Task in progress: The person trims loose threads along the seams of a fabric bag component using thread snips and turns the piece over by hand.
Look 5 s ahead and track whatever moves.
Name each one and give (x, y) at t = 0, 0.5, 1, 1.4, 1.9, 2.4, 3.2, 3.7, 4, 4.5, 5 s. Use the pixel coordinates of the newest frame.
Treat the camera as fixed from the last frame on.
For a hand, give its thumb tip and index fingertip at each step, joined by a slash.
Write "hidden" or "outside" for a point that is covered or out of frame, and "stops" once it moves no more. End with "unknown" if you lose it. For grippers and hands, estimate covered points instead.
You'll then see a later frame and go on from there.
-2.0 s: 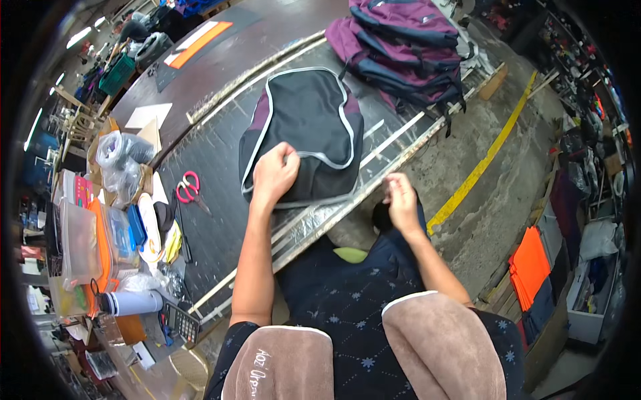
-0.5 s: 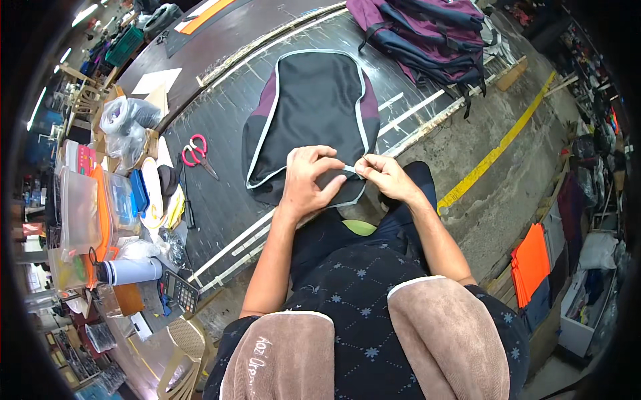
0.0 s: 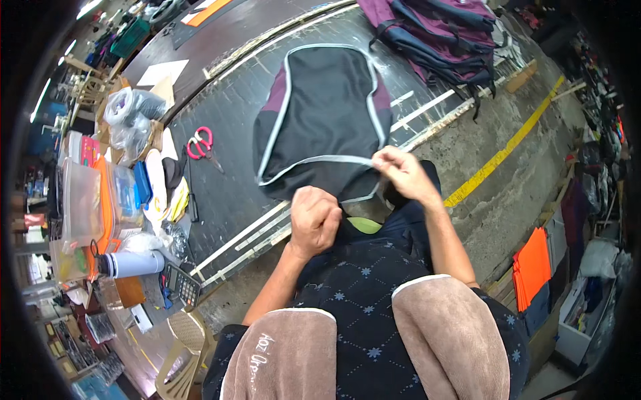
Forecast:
black and purple inside-out bag with grey trim: (322, 122) (337, 114) (328, 123) (329, 119) (359, 118) (359, 114) (360, 117) (336, 115) (325, 112) stops
small dark thread snips: hidden hidden hidden (358, 126) (436, 159) (408, 162) (404, 155) (420, 150) (368, 148) (360, 144) (360, 139)
left hand: (334, 203)/(333, 214) (296, 183)/(309, 167) (314, 163)/(313, 159) (312, 137)/(314, 132) (380, 157)/(379, 136) (380, 139)/(383, 136) (391, 148)/(395, 143) (315, 114)/(320, 111) (271, 139)/(272, 138) (268, 155)/(273, 161) (179, 191)/(195, 196)
right hand: (374, 163)/(373, 165) (388, 150)/(386, 140) (344, 144)/(346, 143) (354, 136)/(359, 119) (427, 164)/(435, 149) (399, 167)/(413, 155) (398, 162)/(412, 153) (403, 150)/(418, 132) (362, 152)/(360, 123) (348, 147)/(349, 140) (342, 141)/(344, 142)

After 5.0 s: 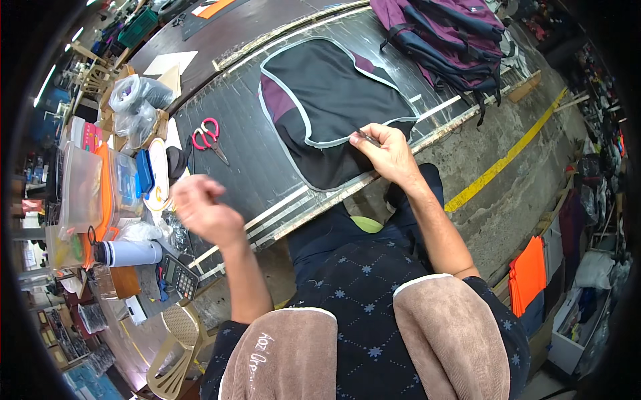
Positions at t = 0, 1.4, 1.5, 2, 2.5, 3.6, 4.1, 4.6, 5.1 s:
small dark thread snips: (369, 138) (349, 118) (349, 118) (344, 126) (331, 131) (339, 161) (339, 163) (351, 116) (368, 120)
left hand: (186, 179)/(202, 185) (321, 202)/(319, 205) (330, 200)/(326, 204) (325, 152)/(310, 145) (318, 171)/(314, 163) (319, 176)/(316, 180) (316, 181)/(313, 185) (306, 205)/(298, 198) (307, 147)/(305, 135)
right hand: (351, 139)/(352, 140) (338, 127)/(337, 139) (339, 127)/(338, 139) (334, 134)/(331, 144) (324, 141)/(325, 152) (339, 177)/(342, 169) (337, 171)/(334, 158) (339, 118)/(346, 111) (354, 125)/(360, 117)

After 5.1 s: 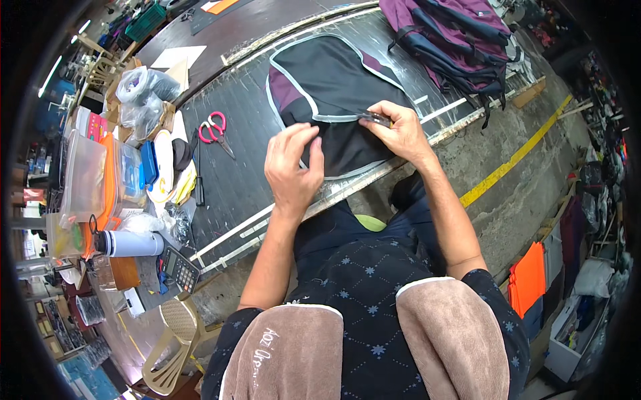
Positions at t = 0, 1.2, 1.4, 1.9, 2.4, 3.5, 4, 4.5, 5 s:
black and purple inside-out bag with grey trim: (339, 104) (309, 73) (284, 115) (289, 170) (300, 181) stops
small dark thread snips: (376, 118) (431, 67) (430, 58) (378, 133) (387, 153) (407, 157) (394, 164) (403, 172) (398, 179)
left hand: (315, 141)/(313, 130) (310, 156)/(308, 135) (305, 344)/(341, 274) (343, 174)/(341, 132) (356, 189)/(357, 162) (373, 169)/(368, 143) (374, 167)/(367, 141) (369, 168)/(365, 152) (368, 160)/(364, 162)
right hand: (362, 122)/(367, 115) (402, 68)/(397, 71) (400, 65)/(395, 67) (367, 132)/(366, 137) (372, 161)/(382, 139) (393, 152)/(395, 154) (384, 161)/(389, 154) (384, 176)/(383, 173) (388, 180)/(390, 170)

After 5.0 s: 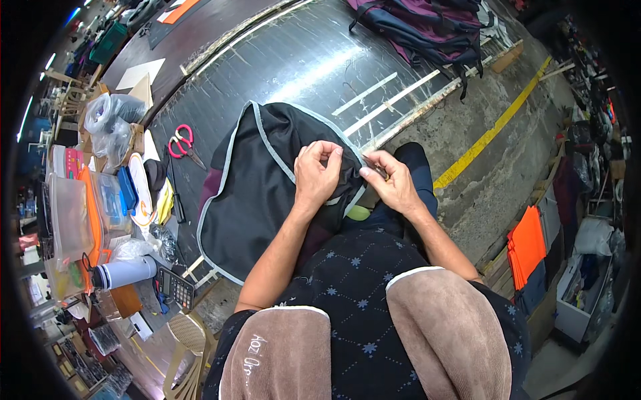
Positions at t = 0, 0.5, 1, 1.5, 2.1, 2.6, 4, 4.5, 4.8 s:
small dark thread snips: (375, 166) (360, 148) (378, 148) (381, 172) (378, 174) (380, 174) (371, 165) (370, 157) (376, 163)
left hand: (339, 151)/(336, 152) (342, 150)/(339, 153) (341, 153)/(338, 155) (360, 171)/(355, 150) (357, 169)/(356, 167) (362, 173)/(360, 171) (339, 154)/(338, 161) (347, 140)/(354, 126) (350, 143)/(351, 139)
right hand: (364, 168)/(365, 157) (357, 154)/(363, 144) (369, 150)/(375, 140) (364, 174)/(364, 170) (371, 179)/(380, 168) (372, 175)/(381, 167) (358, 169)/(357, 160) (367, 159)/(369, 158) (368, 163)/(372, 162)

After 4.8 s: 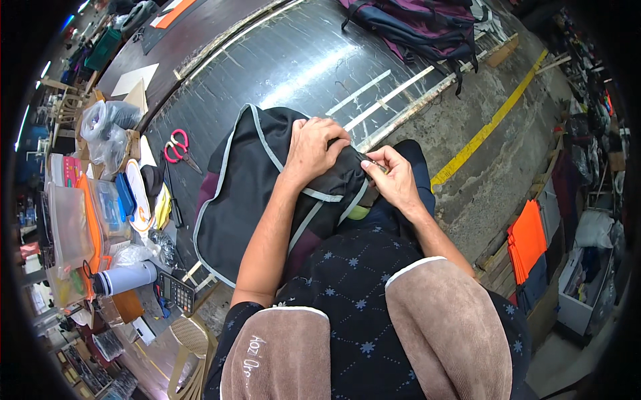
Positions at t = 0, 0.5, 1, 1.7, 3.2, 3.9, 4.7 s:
black and purple inside-out bag with grey trim: (268, 190) (269, 193) (270, 193) (271, 194) (285, 159) (325, 164) (327, 171)
small dark thread snips: (372, 162) (369, 154) (376, 157) (377, 166) (385, 136) (343, 65) (342, 107)
left hand: (345, 143)/(346, 139) (344, 139)/(343, 137) (345, 145)/(346, 141) (346, 152)/(347, 151) (246, 71)/(248, 64) (237, 179)/(243, 178) (297, 93)/(286, 91)
right hand: (364, 162)/(367, 162) (362, 156)/(367, 153) (367, 158)/(374, 154) (367, 166)/(373, 161) (361, 137)/(364, 125) (322, 84)/(323, 88) (328, 111)/(331, 111)

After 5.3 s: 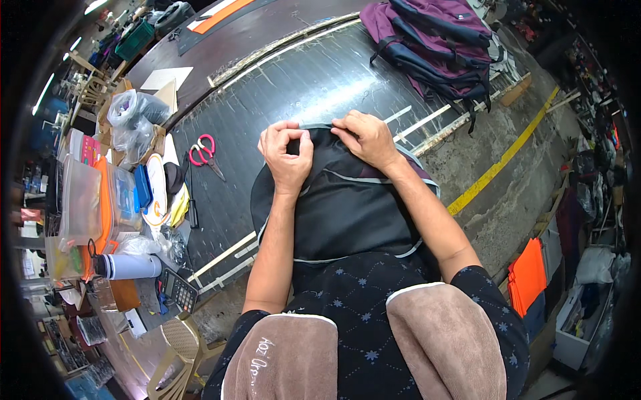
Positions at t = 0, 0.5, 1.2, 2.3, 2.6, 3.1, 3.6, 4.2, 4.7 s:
black and purple inside-out bag with grey trim: (344, 195) (341, 196) (342, 194) (333, 187) (336, 188) (330, 151) (349, 132) (355, 133) (356, 131)
small dark thread snips: (343, 134) (322, 132) (324, 129) (372, 182) (378, 179) (403, 118) (378, 150) (379, 156) (366, 145)
left hand: (305, 133)/(300, 135) (313, 147)/(311, 141) (320, 146)/(320, 142) (222, 164)/(217, 159) (272, 159)/(262, 160) (202, 151)/(192, 139) (296, 142)/(282, 155) (323, 156)/(301, 127) (350, 147)/(331, 121)
right hand: (334, 133)/(339, 125) (324, 137)/(326, 129) (324, 135)/(325, 126) (359, 183)/(365, 171) (376, 177)/(376, 170) (394, 106)/(393, 104) (343, 159)/(363, 149) (357, 159)/(355, 159) (361, 150)/(369, 139)

